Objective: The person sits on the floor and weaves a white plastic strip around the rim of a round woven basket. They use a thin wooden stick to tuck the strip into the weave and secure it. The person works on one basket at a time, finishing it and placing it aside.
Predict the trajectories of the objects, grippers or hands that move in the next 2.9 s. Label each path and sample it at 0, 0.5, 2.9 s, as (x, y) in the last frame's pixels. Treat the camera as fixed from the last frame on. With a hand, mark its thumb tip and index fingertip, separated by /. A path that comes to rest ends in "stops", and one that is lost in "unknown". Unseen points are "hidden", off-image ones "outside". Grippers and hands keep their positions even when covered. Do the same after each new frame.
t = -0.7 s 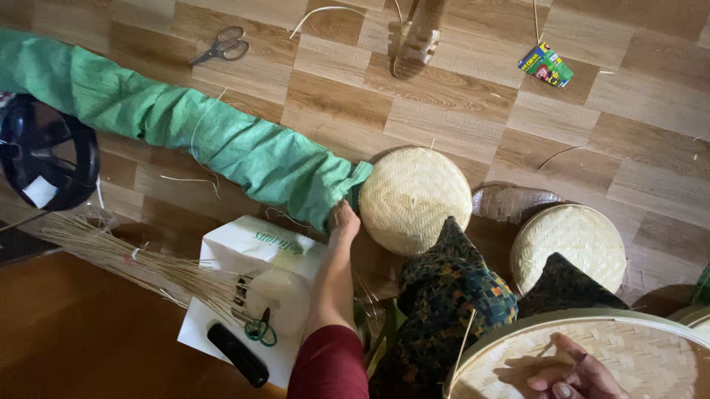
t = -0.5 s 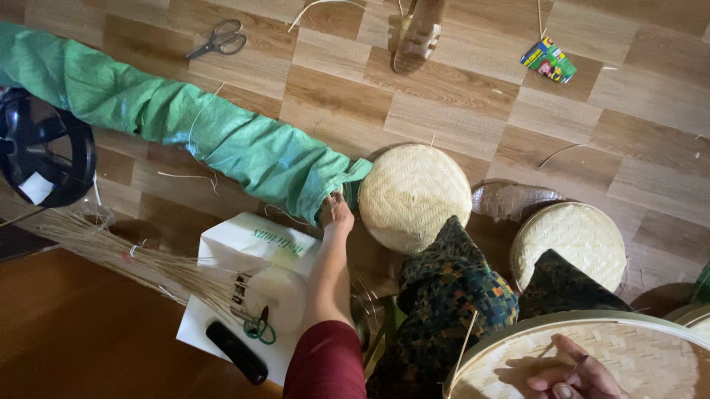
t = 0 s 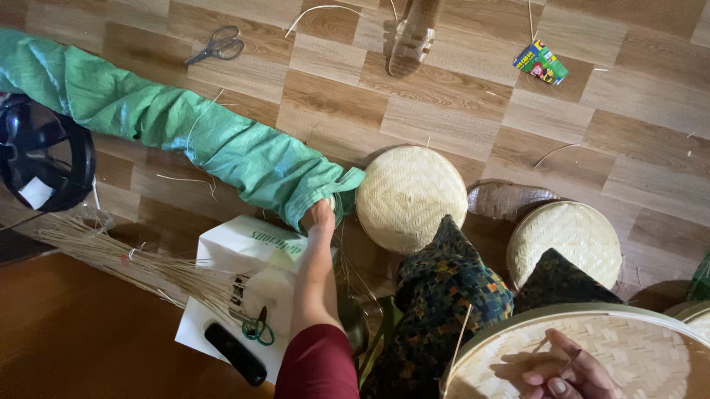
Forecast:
round woven bamboo basket: (582, 360) (589, 380) outside
long white plastic strip: (333, 206) (356, 224) outside
left hand: (323, 182)/(314, 174) (393, 234)/(392, 230) (114, 308)/(114, 257)

